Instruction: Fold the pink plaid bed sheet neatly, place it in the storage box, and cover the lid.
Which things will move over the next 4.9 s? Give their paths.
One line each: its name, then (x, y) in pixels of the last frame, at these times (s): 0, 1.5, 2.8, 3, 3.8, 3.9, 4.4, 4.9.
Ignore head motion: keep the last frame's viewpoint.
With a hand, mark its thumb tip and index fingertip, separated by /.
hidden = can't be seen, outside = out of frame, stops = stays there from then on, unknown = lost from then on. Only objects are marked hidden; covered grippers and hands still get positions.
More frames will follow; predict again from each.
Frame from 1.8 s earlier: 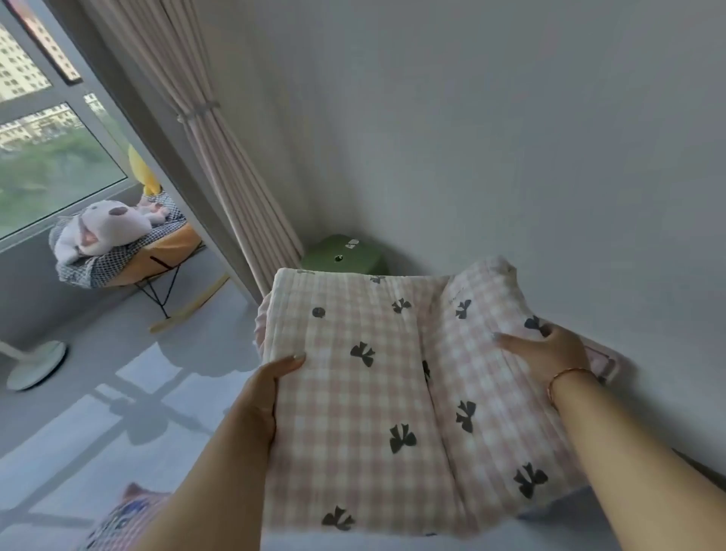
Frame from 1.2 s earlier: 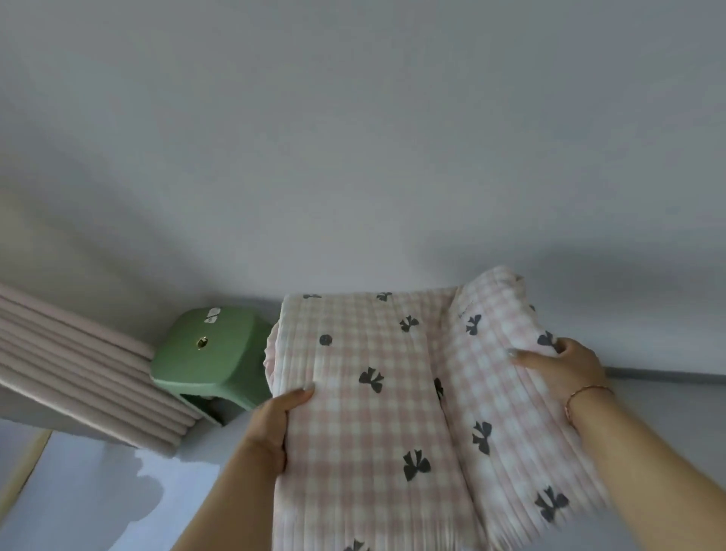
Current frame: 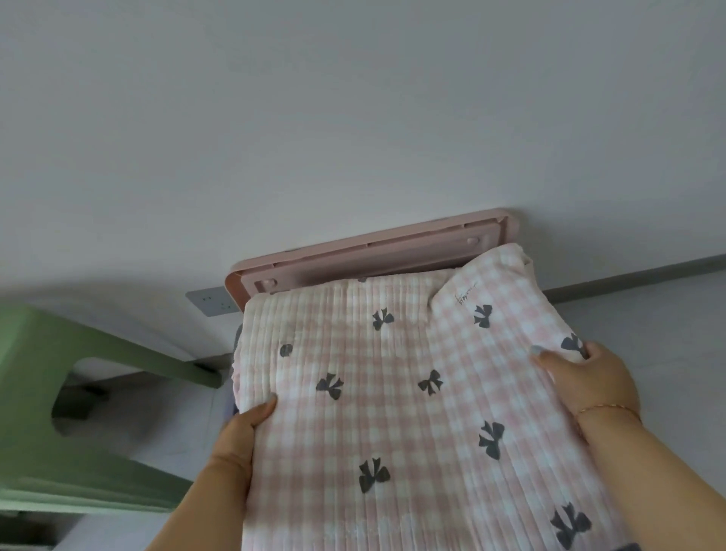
pink plaid bed sheet: (420, 415) (407, 428) (412, 405) stops
pink storage box lid: (374, 257) (374, 257) (374, 260) (375, 259) (371, 252) (371, 258) (385, 294) (386, 315)
left hand: (285, 397)/(269, 397) (321, 378)/(310, 361) (327, 259)/(331, 254) (326, 248)/(331, 245) (291, 236)/(296, 234) (287, 257)/(295, 256) (294, 351)/(305, 353) (296, 381)/(317, 396)
right hand: (537, 346)/(557, 351) (456, 368)/(464, 344) (419, 235)/(414, 235) (415, 232)/(407, 228) (465, 191)/(462, 202) (473, 212)/(472, 226) (521, 306)/(516, 329) (530, 365)/(516, 378)

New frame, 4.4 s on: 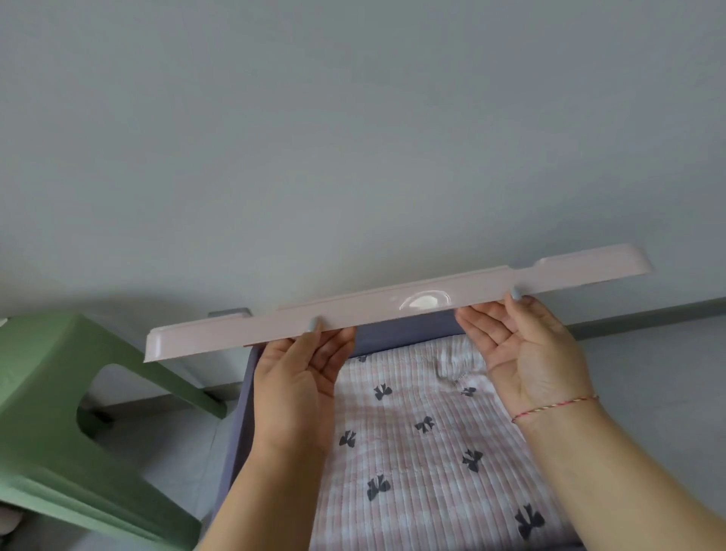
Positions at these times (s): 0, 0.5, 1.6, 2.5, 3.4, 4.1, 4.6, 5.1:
pink storage box lid: (391, 304) (394, 321) (410, 409) (405, 416) (405, 415) (403, 388) stops
left hand: (314, 326)/(325, 324) (315, 351)/(331, 370) outside (389, 421)/(352, 389) (268, 402)/(236, 385) (254, 390)/(244, 375) (252, 394)/(244, 386) (258, 382)/(240, 388)
right hand: (502, 289)/(495, 296) (515, 344)/(502, 351) outside (449, 408)/(465, 370) (536, 356)/(563, 345) (533, 325)/(554, 323) (528, 325)/(554, 327) (524, 328)/(553, 336)

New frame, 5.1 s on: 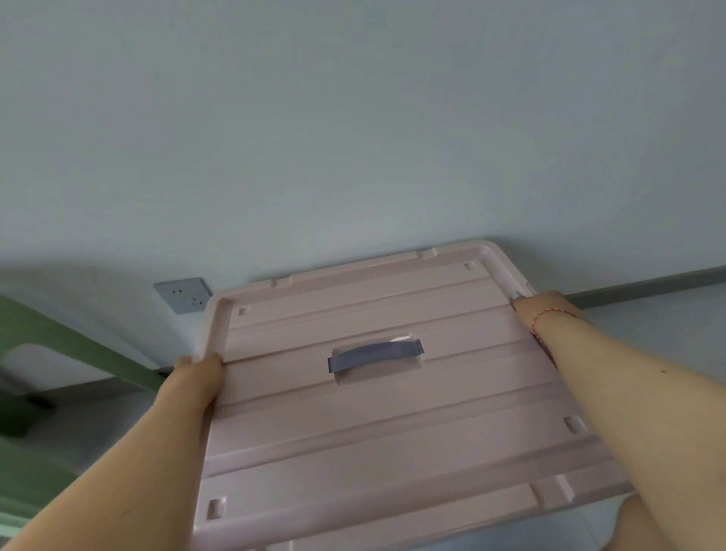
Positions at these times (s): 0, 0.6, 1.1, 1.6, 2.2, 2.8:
left hand: (212, 360)/(191, 367) (219, 349)/(207, 368) (226, 354)/(221, 371) (200, 370)/(178, 377) (203, 361)/(184, 372) (212, 348)/(192, 350)
right hand: (512, 297)/(542, 305) (512, 294)/(531, 302) (499, 294)/(524, 297) (529, 294)/(552, 290) (530, 289)/(542, 287) (518, 295)/(529, 286)

